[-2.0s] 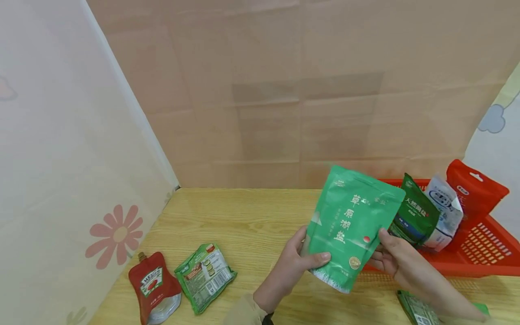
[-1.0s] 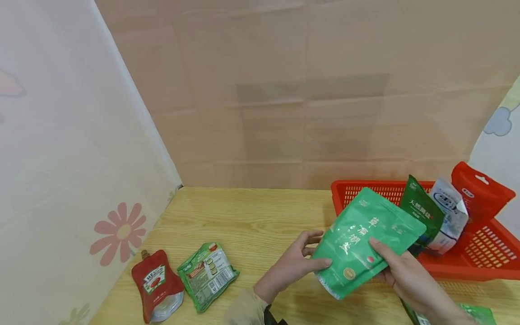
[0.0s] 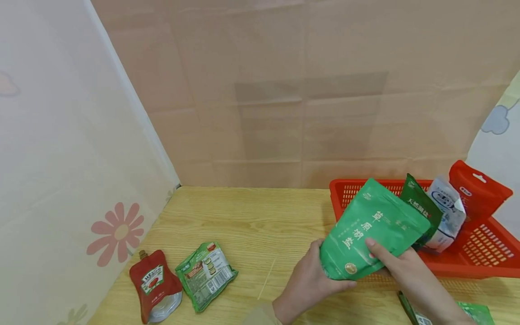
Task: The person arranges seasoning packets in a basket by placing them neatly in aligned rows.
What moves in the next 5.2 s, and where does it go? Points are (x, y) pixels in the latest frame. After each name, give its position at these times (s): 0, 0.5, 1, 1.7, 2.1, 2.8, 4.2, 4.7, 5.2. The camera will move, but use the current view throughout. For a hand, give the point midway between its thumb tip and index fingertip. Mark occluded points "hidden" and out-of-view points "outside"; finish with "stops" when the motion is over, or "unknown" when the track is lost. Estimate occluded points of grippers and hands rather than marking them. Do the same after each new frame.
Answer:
light green salt pouch with white lettering: (371, 230) (368, 224) (375, 225) (390, 223) (416, 201) (401, 185) (393, 213) stops
left hand: (349, 265) (351, 260) (353, 258) (367, 259) (361, 255) (375, 268) stops
right hand: (377, 234) (369, 237) (369, 237) (388, 235) (413, 217) (403, 196) (405, 228) stops

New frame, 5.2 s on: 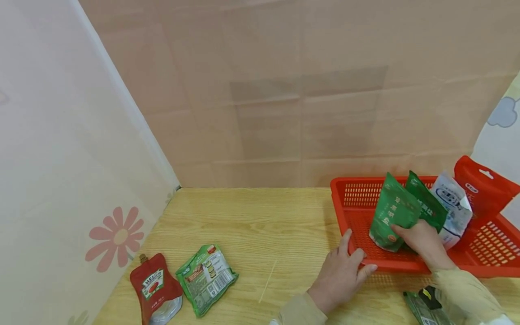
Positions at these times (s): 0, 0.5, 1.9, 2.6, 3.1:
right hand: (407, 227) (410, 224) (411, 221) (424, 239) (413, 277)

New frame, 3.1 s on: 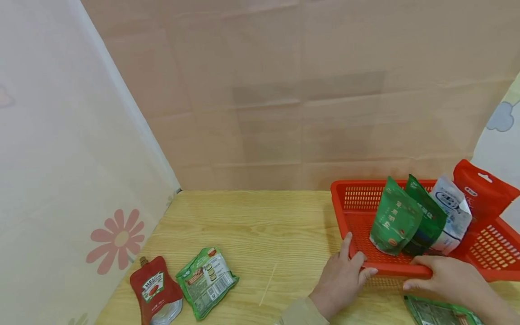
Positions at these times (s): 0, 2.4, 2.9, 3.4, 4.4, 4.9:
red Heinz ketchup pouch: (155, 291) (158, 287) hidden hidden (155, 263) (207, 249)
left hand: (377, 273) (149, 301) unknown

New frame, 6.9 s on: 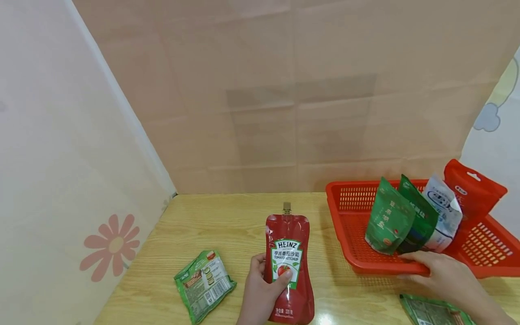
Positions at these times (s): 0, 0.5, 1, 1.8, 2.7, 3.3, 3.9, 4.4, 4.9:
red Heinz ketchup pouch: (288, 268) (300, 270) (324, 277) (335, 286) (349, 266) (368, 267) (384, 264) (401, 224) (381, 212)
left hand: (285, 265) (297, 266) (322, 277) (333, 289) (324, 271) (338, 270) (343, 262) (353, 261) (373, 270)
right hand: (408, 274) (390, 256) (347, 273) (349, 276) (373, 256) (381, 256) (396, 261) (415, 221) (395, 211)

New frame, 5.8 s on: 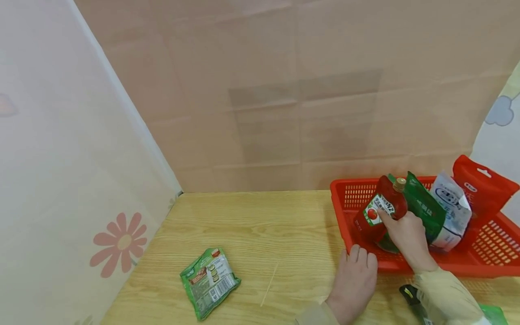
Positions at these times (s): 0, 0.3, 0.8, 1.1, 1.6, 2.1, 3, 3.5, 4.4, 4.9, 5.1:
red Heinz ketchup pouch: (379, 211) (376, 214) (374, 217) (373, 219) stops
left hand: (377, 269) (377, 269) (377, 269) (378, 270) (379, 270) (378, 270) (378, 269) (378, 269) (384, 268) (339, 232) (301, 225)
right hand: (392, 214) (391, 216) (388, 220) (386, 220) (383, 224) (382, 224) (399, 232) (402, 264) (414, 276) stops

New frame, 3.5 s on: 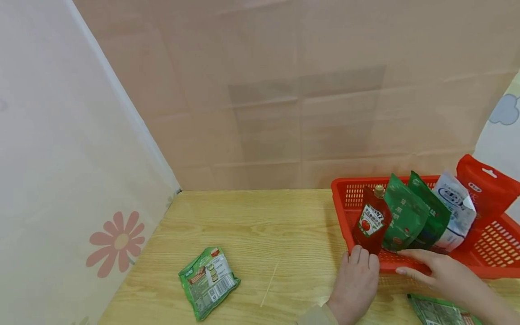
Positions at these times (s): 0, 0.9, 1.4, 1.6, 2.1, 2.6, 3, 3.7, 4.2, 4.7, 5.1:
green seasoning packet with barcode: (210, 283) (210, 283) (210, 283) (210, 283) (210, 283) (213, 279) (216, 281) (224, 278) (229, 255) (253, 249) (271, 249)
left hand: (380, 270) (386, 269) (340, 232) (302, 225) (235, 244) (206, 275) (191, 278) (209, 263) (217, 247) (245, 239) (261, 238)
right hand: (404, 264) (416, 277) (417, 276) (416, 277) (412, 282) (416, 277) (414, 278) (416, 276) (411, 274) (391, 258) (343, 265)

